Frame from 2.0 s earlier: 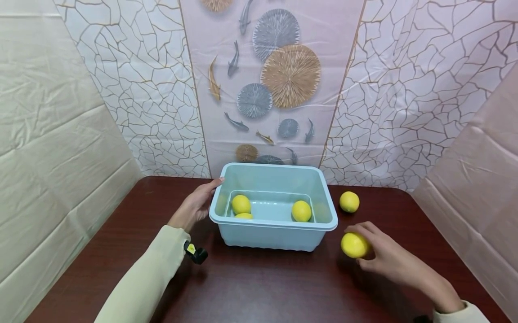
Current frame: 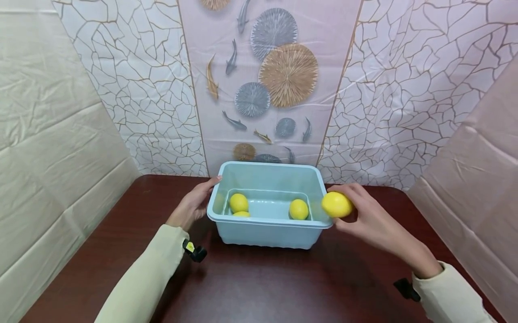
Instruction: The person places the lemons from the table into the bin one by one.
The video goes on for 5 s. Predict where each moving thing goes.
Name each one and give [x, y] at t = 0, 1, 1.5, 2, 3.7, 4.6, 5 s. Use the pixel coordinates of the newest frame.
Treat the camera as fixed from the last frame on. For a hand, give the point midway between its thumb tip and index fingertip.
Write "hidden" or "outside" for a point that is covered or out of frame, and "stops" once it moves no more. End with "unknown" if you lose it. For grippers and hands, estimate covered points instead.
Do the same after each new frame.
yellow lemon: [337, 205] [311, 198] [305, 199] [300, 204] [293, 218] hidden hidden
right hand: [335, 206] [312, 201] [305, 202] [302, 207] [296, 221] stops

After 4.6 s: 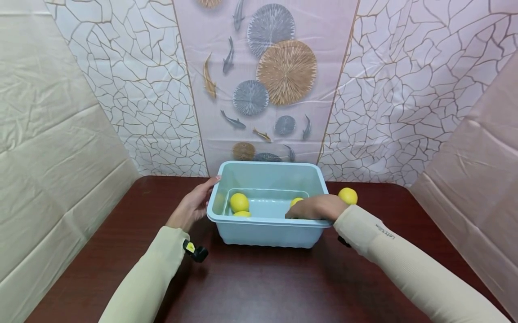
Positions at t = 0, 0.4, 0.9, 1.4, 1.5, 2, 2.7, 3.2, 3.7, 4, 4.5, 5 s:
right hand: [300, 221] [297, 219] [300, 207] [323, 184] [327, 180] [340, 174] [345, 179] [345, 187] [345, 189] [344, 191] [342, 194] [342, 196]

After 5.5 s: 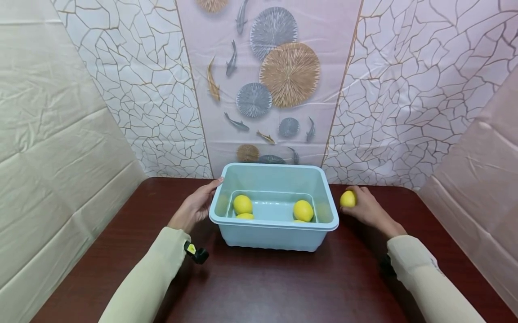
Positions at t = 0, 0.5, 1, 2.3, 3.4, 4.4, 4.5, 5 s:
yellow lemon: [349, 199] [350, 196] [350, 190] [344, 183] [317, 188] [293, 194] [290, 194] [277, 199]
right hand: [348, 198] [349, 194] [348, 189] [341, 181] [317, 187] [293, 195] [290, 195] [278, 200]

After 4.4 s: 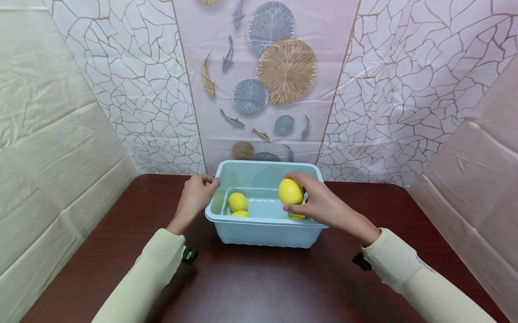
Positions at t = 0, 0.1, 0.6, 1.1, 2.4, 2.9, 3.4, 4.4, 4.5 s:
yellow lemon: [291, 192] [288, 192] [275, 197] [269, 199] [267, 212] [266, 215] stops
right hand: [289, 192] [286, 193] [274, 198] [270, 199] [269, 211] [270, 215] [269, 219] [272, 207] [275, 205]

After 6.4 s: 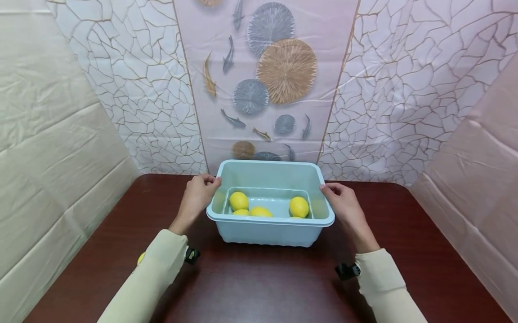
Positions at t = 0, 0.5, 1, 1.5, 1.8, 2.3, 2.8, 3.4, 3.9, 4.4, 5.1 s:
yellow lemon: [142, 258] [142, 258] [142, 258] [142, 258] [142, 258] [142, 258] [165, 262] [170, 258] [174, 257] [178, 253] [174, 244]
left hand: [225, 182] [225, 181] [222, 185] [210, 200] [197, 222] [182, 251] [173, 261] [175, 260] [178, 255] [181, 249] [183, 237]

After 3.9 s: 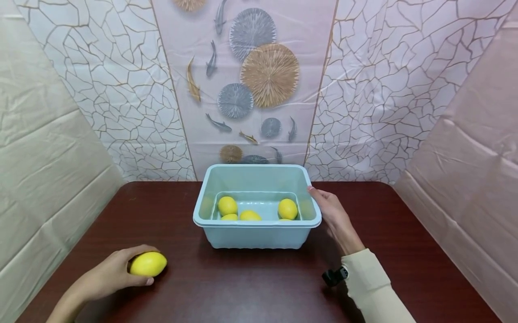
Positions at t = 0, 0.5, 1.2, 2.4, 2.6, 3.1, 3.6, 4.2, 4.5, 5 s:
yellow lemon: [149, 264] [152, 259] [147, 248] [155, 228] [158, 225] [167, 215] [178, 202] [187, 191] [192, 188] [204, 184]
left hand: [165, 263] [168, 257] [169, 244] [181, 218] [182, 216] [186, 210] [195, 197] [199, 188] [202, 185] [215, 182]

